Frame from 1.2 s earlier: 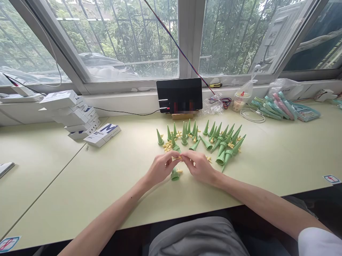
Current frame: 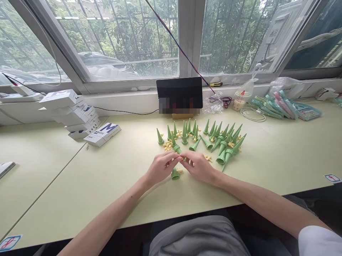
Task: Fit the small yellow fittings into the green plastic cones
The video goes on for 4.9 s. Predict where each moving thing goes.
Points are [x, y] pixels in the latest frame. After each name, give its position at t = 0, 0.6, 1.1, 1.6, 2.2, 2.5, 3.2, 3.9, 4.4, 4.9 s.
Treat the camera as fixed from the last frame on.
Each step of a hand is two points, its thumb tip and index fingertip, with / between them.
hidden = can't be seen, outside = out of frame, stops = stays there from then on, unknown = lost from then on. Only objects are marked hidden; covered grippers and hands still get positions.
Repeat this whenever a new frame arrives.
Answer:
right hand: [181, 161]/[178, 160] [181, 161]/[178, 162] [181, 162]/[179, 164] [182, 163]/[182, 166] [182, 164]/[183, 168] stops

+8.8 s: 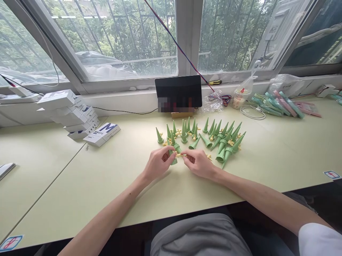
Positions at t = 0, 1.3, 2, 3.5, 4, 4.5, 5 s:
left hand: [175, 153]/[175, 154] [176, 154]/[179, 149] stops
right hand: [184, 158]/[180, 158] [182, 156]/[180, 156] [181, 156]/[179, 157] [181, 157]/[180, 157] [181, 157]/[179, 156] [181, 155]/[184, 164] [181, 157]/[181, 160]

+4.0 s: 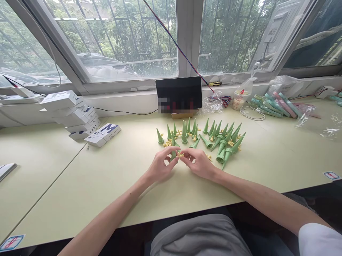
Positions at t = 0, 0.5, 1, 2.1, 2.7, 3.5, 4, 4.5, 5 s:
left hand: [179, 157]/[181, 151] [179, 158]/[182, 152] [179, 158]/[181, 151] [179, 157]/[182, 151] [178, 158]/[183, 153] [178, 158]/[182, 155] [178, 157]/[182, 154] [178, 159]/[182, 155] [178, 157]/[173, 139]
right hand: [181, 157]/[179, 157] [182, 156]/[184, 164] [181, 157]/[182, 160] [182, 156]/[182, 161] [182, 155]/[186, 164] [182, 156]/[183, 162] [181, 157]/[180, 158] [182, 156]/[184, 161] [181, 156]/[181, 158]

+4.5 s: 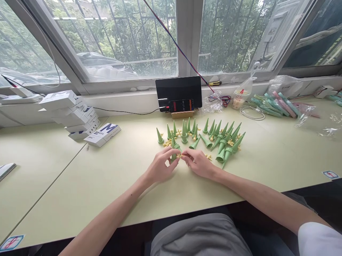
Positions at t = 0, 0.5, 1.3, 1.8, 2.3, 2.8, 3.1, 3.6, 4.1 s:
left hand: [178, 158]/[182, 155] [178, 157]/[173, 139] [180, 158]/[180, 158] stops

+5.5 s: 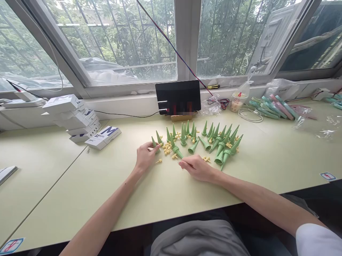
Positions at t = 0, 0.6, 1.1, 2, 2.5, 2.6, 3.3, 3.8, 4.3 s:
green plastic cone: [205, 144] [205, 144] [202, 140] [203, 140] [185, 146] [184, 146] [178, 160] [173, 160] [176, 165]
small yellow fitting: [159, 161] [159, 161] [171, 157] [171, 156] [174, 155] [174, 155] hidden hidden hidden
left hand: [160, 145]/[160, 147] [153, 139]/[145, 137] [170, 156]/[163, 167] [170, 155]/[162, 165] [173, 156]/[166, 166] [173, 156]/[168, 165] [177, 157]/[172, 164] [175, 157]/[171, 162] [177, 169]/[168, 171]
right hand: [180, 162]/[189, 171] [186, 152]/[190, 158] [202, 144]/[203, 141] [201, 140]/[200, 139] [186, 151]/[184, 144] [185, 152]/[183, 145] [178, 161]/[177, 154] [192, 148]/[193, 153] [204, 163]/[204, 160]

